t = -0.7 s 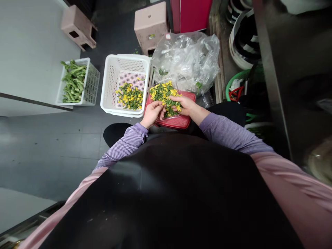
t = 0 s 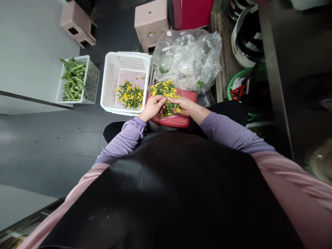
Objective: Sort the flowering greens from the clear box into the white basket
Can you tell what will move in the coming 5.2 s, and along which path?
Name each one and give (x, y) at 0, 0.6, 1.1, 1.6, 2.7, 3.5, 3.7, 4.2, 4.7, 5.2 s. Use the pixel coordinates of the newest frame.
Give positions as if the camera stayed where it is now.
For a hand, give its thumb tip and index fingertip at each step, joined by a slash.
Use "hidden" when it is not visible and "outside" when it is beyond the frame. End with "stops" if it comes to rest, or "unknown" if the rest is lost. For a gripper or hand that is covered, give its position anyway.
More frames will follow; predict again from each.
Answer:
bunch of yellow-flowered greens: (174, 106) (175, 105) (175, 105) (175, 106) (173, 105) (174, 105) (180, 94) (181, 97) (176, 106) (176, 106)
left hand: (168, 97)/(164, 104) (166, 97)/(168, 102) (170, 104)/(166, 108) (170, 105)/(166, 108) (166, 108)/(165, 110) (166, 110)/(166, 112) (162, 109)/(162, 110) (165, 100)/(165, 103) (170, 102)/(167, 108) (167, 105)/(164, 105)
right hand: (164, 98)/(166, 99) (165, 101)/(167, 99) (166, 101)/(167, 100) (165, 103)/(167, 102) (166, 101)/(168, 101) (167, 99)/(169, 98) (174, 89)/(176, 90) (175, 92)/(176, 91) (167, 103)/(167, 100) (167, 106)/(166, 101)

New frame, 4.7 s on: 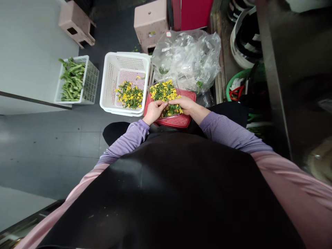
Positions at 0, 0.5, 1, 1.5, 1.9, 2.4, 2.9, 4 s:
bunch of yellow-flowered greens: (176, 107) (176, 107) (177, 107) (181, 98) (176, 105) (178, 103) (175, 107) (175, 108)
left hand: (170, 103)/(167, 109) (167, 105)/(165, 106) (167, 109)/(164, 113) (163, 100)/(164, 100) (166, 104)/(163, 105) (165, 99)/(160, 102) (168, 108)/(165, 108) (169, 103)/(163, 107)
right hand: (167, 104)/(167, 100) (167, 106)/(166, 102) (169, 107)/(169, 103) (174, 95)/(175, 93) (168, 103)/(167, 100) (169, 99)/(169, 99) (165, 105)/(166, 102) (166, 105)/(167, 100)

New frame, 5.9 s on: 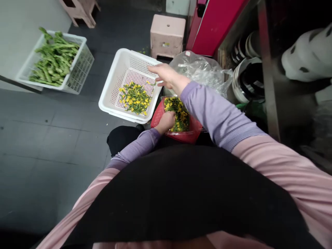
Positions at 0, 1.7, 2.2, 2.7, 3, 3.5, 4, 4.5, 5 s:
bunch of yellow-flowered greens: hidden (199, 114) (191, 112) (188, 115) (187, 116) (187, 116) (184, 119) (187, 119) (186, 122)
left hand: (173, 116)/(175, 116) (180, 112)/(178, 110) (177, 112)/(177, 108) (182, 109)/(178, 111) (187, 115)/(181, 116) (181, 114)/(180, 116) (183, 119)/(180, 122) (182, 121)/(183, 123) (179, 121)/(185, 122)
right hand: (147, 66)/(150, 70) (195, 109)/(199, 110) (187, 113)/(190, 114) (183, 110)/(186, 113) (181, 112)/(186, 112) (183, 116)/(183, 117) (181, 121)/(179, 121) (180, 118)/(185, 118) (179, 120)/(185, 119)

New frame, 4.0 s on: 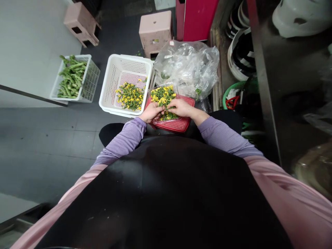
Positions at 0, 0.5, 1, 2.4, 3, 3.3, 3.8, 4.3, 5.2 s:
bunch of yellow-flowered greens: (170, 108) (171, 107) (171, 110) (172, 115) (185, 97) (183, 98) (184, 98) (175, 106) (176, 102)
left hand: (167, 108)/(164, 111) (167, 110)/(168, 112) (165, 111)/(172, 111) (176, 116)/(176, 115) (168, 106)/(167, 107) (169, 110)/(168, 109) (169, 106)/(167, 108) (171, 106)/(169, 107) (168, 108)/(166, 110)
right hand: (168, 111)/(166, 111) (164, 107)/(169, 106) (163, 109)/(169, 108) (165, 109)/(168, 109) (179, 91)/(180, 92) (177, 92)/(178, 92) (176, 90)/(178, 94) (167, 102)/(170, 102) (166, 96)/(170, 98)

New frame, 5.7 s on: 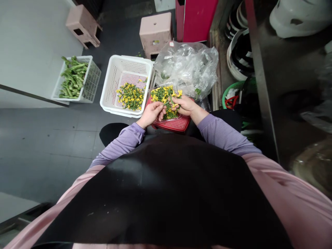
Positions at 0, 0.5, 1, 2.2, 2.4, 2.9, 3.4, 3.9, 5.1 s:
right hand: (166, 97)/(169, 99) (164, 106)/(169, 104) (165, 110)/(169, 108) (166, 111)/(169, 109) (165, 109)/(168, 107) (170, 100)/(173, 100) (173, 100)/(172, 98) (165, 104)/(169, 104) (168, 101)/(173, 100)

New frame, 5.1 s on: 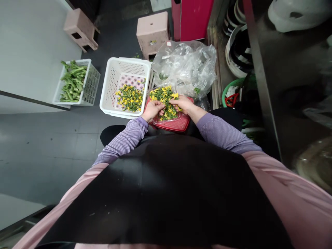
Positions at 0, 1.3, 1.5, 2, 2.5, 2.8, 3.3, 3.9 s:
bunch of yellow-flowered greens: (175, 103) (173, 105) (174, 104) (172, 106) (171, 110) stops
left hand: (167, 105)/(164, 107) (163, 100)/(162, 101) (165, 101)/(163, 101) (165, 105)/(163, 107) (165, 112)/(164, 114) (164, 111)/(166, 110) (166, 110)/(166, 109) (162, 110)/(161, 111)
right hand: (167, 101)/(172, 100) (163, 103)/(167, 103) (163, 102)/(167, 102) (164, 111)/(170, 109) (167, 116)/(169, 115) (165, 116)/(169, 114) (165, 114)/(168, 114) (166, 115)/(165, 113)

